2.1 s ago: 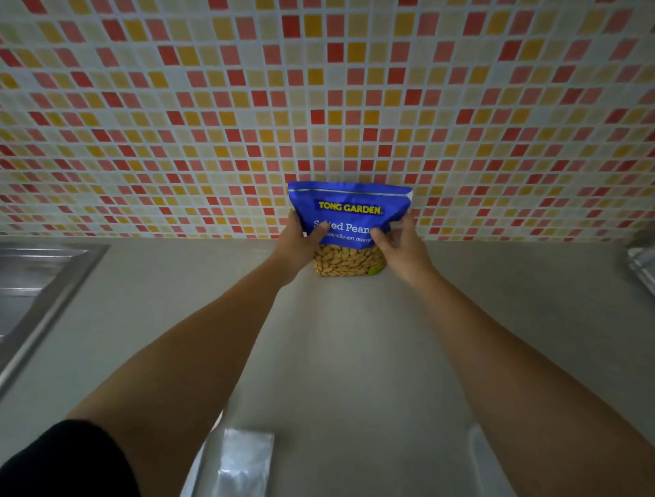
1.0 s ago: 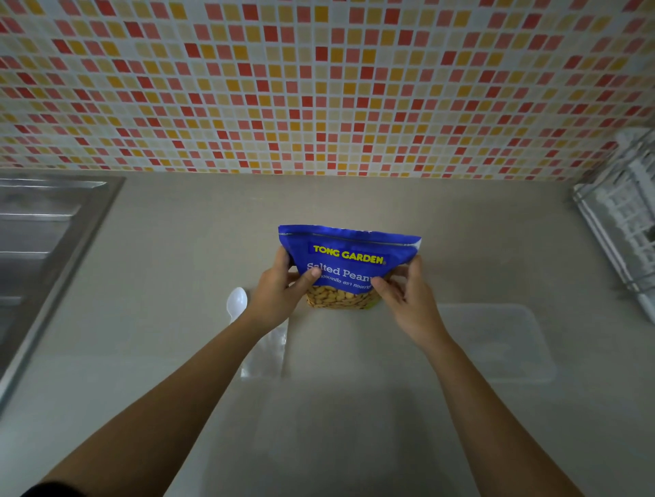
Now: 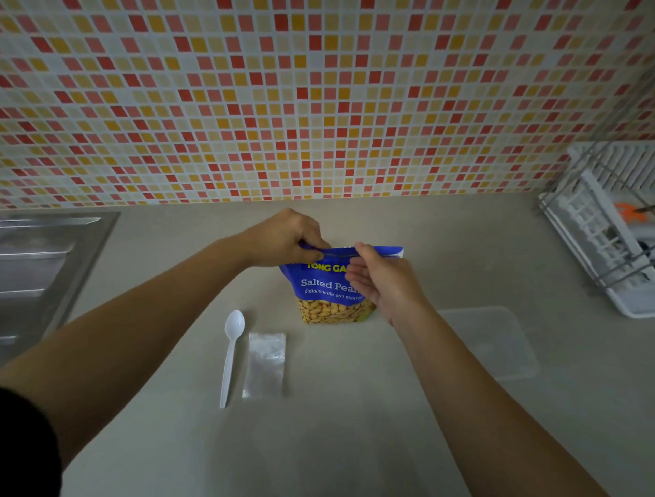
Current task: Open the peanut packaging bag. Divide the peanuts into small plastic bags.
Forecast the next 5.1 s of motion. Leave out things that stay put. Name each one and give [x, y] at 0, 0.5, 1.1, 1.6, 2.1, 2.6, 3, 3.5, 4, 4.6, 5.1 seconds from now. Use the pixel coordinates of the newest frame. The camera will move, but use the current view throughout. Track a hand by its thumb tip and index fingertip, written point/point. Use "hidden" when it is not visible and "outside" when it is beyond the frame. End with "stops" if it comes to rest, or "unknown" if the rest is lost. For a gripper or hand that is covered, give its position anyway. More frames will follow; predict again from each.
left hand: [319, 255]/[331, 248] [333, 247]/[334, 251] [347, 247]/[345, 256] [331, 247]/[329, 253] [331, 244]/[331, 250] [328, 237]/[324, 241] [324, 222]/[320, 226] [283, 259]/[301, 264] [286, 261]/[310, 270] [281, 272]/[296, 274] [257, 336]/[256, 322]
right hand: [356, 242]/[351, 259] [358, 248]/[353, 255] [356, 256]/[352, 261] [353, 241]/[347, 261] [340, 250]/[340, 256] [343, 264]/[343, 271] [346, 289]/[350, 298] [387, 269]/[375, 259] [377, 269]/[361, 265] [376, 274]/[366, 265] [335, 379]/[344, 351]

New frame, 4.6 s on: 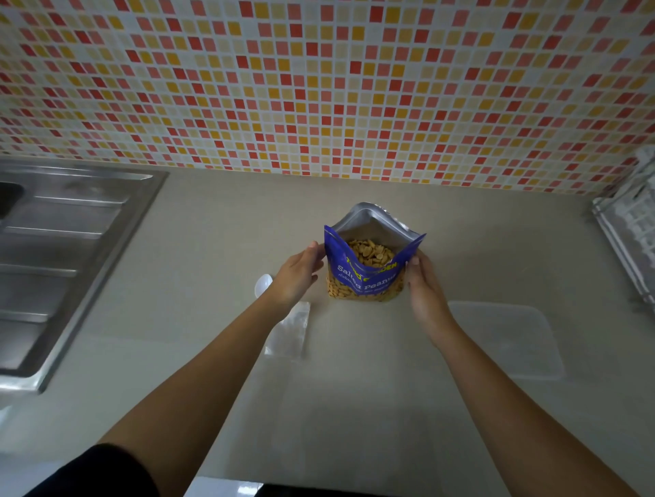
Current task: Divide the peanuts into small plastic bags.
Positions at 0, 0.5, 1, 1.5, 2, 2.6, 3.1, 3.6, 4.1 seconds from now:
small clear zip bag: hidden [290, 330] [290, 330] [289, 331] [292, 326] [364, 277] [404, 255] [423, 232] [420, 225]
left hand: [314, 241]/[327, 246] [284, 300]/[285, 287] [295, 303]/[293, 296] [290, 300]/[293, 299] [294, 297]/[297, 298] [370, 250]/[358, 204] [389, 237]/[384, 202] [412, 236]/[406, 229] [419, 233]/[413, 229]
right hand: [407, 255]/[398, 246] [353, 350]/[365, 327] [332, 371]/[347, 339] [333, 369]/[348, 336] [354, 340]/[354, 323] [379, 268]/[379, 231] [418, 236]/[413, 231] [431, 220]/[437, 207] [419, 212]/[429, 200]

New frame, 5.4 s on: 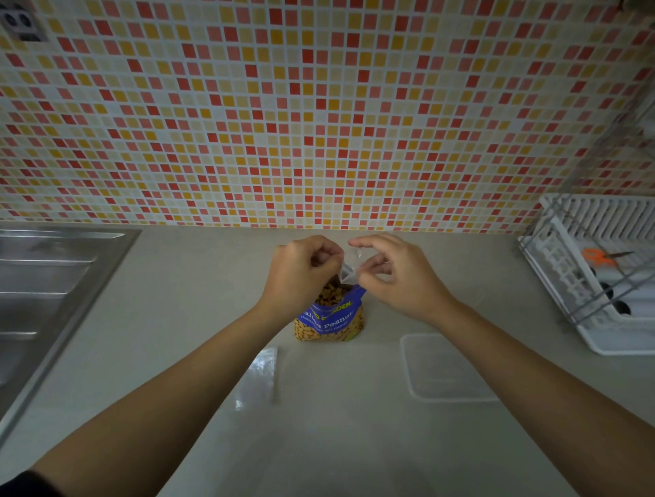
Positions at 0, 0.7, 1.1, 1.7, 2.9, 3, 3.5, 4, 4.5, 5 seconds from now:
white plastic spoon: [215, 381] [215, 381] [215, 381] [210, 350] [313, 277] [316, 275] [326, 266] [295, 267] [277, 229] [287, 229]
small clear zip bag: [351, 266] [355, 267] [362, 265] [358, 259] [382, 250] [383, 249] [385, 250] [372, 263] [356, 266] [351, 264]
left hand: [336, 255]/[342, 255] [339, 253]/[344, 255] [241, 303]/[239, 307] [225, 327]/[223, 332] [318, 258]/[312, 263] [327, 262]/[319, 269] [321, 249]/[321, 255] [278, 248]/[284, 256] [261, 205]/[266, 214] [292, 197]/[295, 207]
right hand: [357, 273]/[347, 241] [353, 277]/[359, 241] [347, 276]/[355, 237] [343, 270]/[352, 229] [362, 258]/[373, 218] [363, 257]/[374, 219] [365, 258]/[375, 219] [351, 274]/[360, 232] [337, 278]/[348, 238] [327, 274]/[341, 238]

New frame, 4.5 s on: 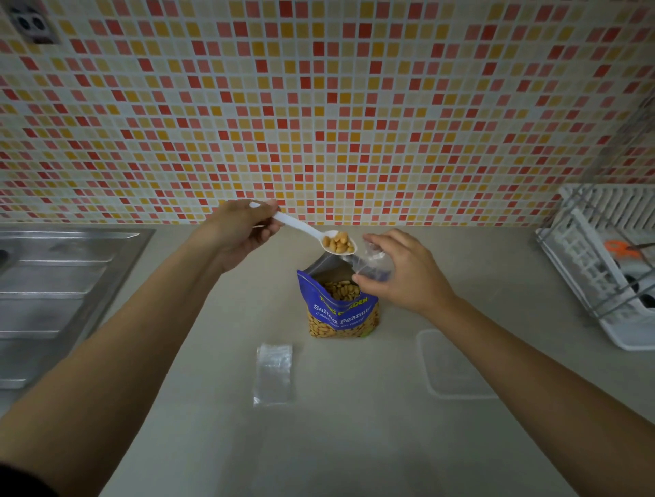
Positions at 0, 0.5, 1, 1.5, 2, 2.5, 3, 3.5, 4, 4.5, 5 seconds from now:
white plastic spoon: [306, 229] [324, 226] [332, 198] [322, 267] [335, 275] [321, 264] [298, 254] [301, 234] [321, 230] [333, 200] [318, 267]
small clear zip bag: [372, 262] [368, 261] [370, 252] [379, 241] [388, 235] [389, 244] [369, 270] [366, 264] [361, 262] [371, 258] [377, 249]
left hand: [276, 202]/[281, 211] [308, 194]/[310, 204] [322, 153]/[324, 167] [323, 247]/[319, 252] [329, 250]/[329, 257] [295, 247]/[300, 252] [269, 235]/[275, 238] [273, 216]/[278, 219] [307, 206]/[309, 208] [322, 165]/[326, 175] [321, 249]/[309, 256]
right hand: [354, 276]/[364, 235] [344, 271]/[357, 234] [347, 256]/[362, 218] [368, 229]/[381, 205] [376, 217]/[389, 199] [362, 248]/[385, 214] [348, 281]/[367, 245] [346, 273]/[366, 240] [343, 271]/[361, 239] [346, 260]/[368, 227] [365, 234]/[383, 218]

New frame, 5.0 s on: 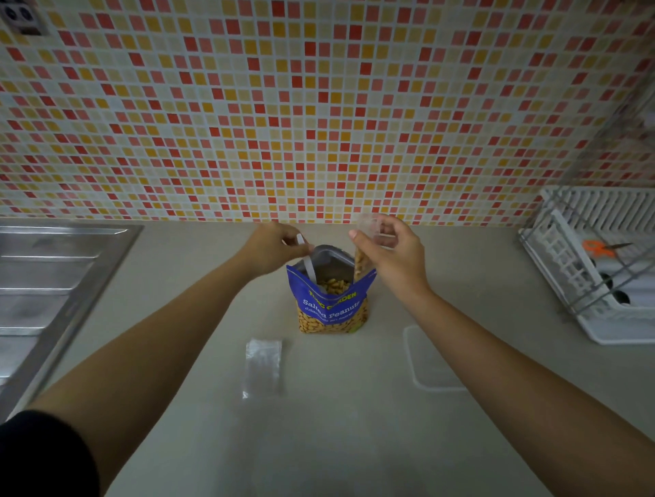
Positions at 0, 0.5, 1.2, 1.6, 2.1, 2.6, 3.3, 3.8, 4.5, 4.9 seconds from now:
small clear zip bag: [364, 244] [362, 234] [399, 331] [391, 429] [399, 435] [396, 430] stops
small clear zip bag: hidden hidden hidden hidden [264, 367] [264, 367] [264, 369] [248, 366] [322, 300] [352, 252]
left hand: [311, 245]/[299, 251] [352, 255]/[346, 252] [378, 356]/[377, 361] [375, 449]/[378, 454] [382, 439]/[375, 461] [259, 364]/[242, 365] [253, 370]/[246, 379] [242, 355]/[239, 358] [311, 298]/[292, 279] [331, 246]/[327, 242]
right hand: [353, 230]/[371, 215] [352, 212]/[371, 202] [412, 312]/[412, 310] [395, 403]/[399, 401] [403, 399]/[413, 408] [320, 405]/[328, 384] [313, 410]/[323, 382] [310, 393]/[316, 366] [341, 291]/[334, 272] [369, 252]/[373, 243]

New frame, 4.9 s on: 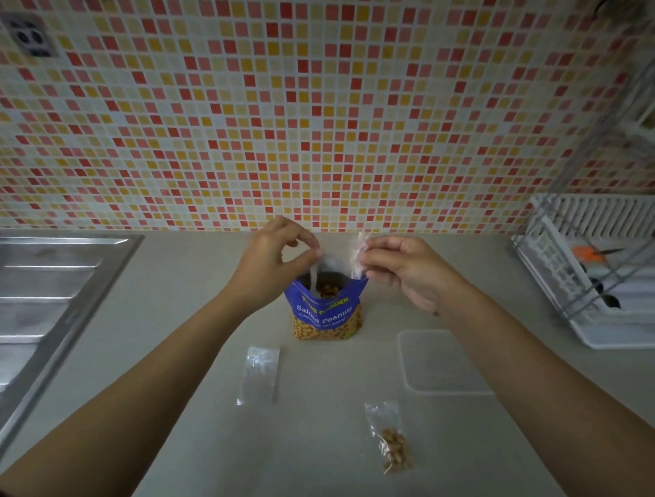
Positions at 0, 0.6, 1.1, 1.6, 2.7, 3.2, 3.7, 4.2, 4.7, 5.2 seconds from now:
white plastic spoon: [314, 277] hidden hidden hidden hidden [328, 274] [309, 268] [280, 253] [293, 237] [322, 229]
small clear zip bag: [341, 256] [353, 256] [358, 258] [362, 255] [389, 255] [395, 259] [376, 269] [357, 278] [350, 266] [346, 262]
left hand: [321, 251]/[317, 247] [348, 252]/[350, 241] [343, 251]/[350, 252] [348, 251]/[355, 253] [326, 263]/[322, 271] [319, 247]/[319, 257] [282, 243]/[289, 253] [250, 231]/[256, 236] [263, 211]/[269, 217] [310, 201]/[314, 206]
right hand: [358, 256]/[362, 248] [354, 246]/[365, 246] [353, 255]/[354, 227] [347, 266]/[361, 223] [373, 268]/[377, 226] [378, 272]/[385, 229] [357, 284]/[363, 240] [343, 290]/[348, 252] [333, 278]/[342, 243] [326, 270]/[341, 239]

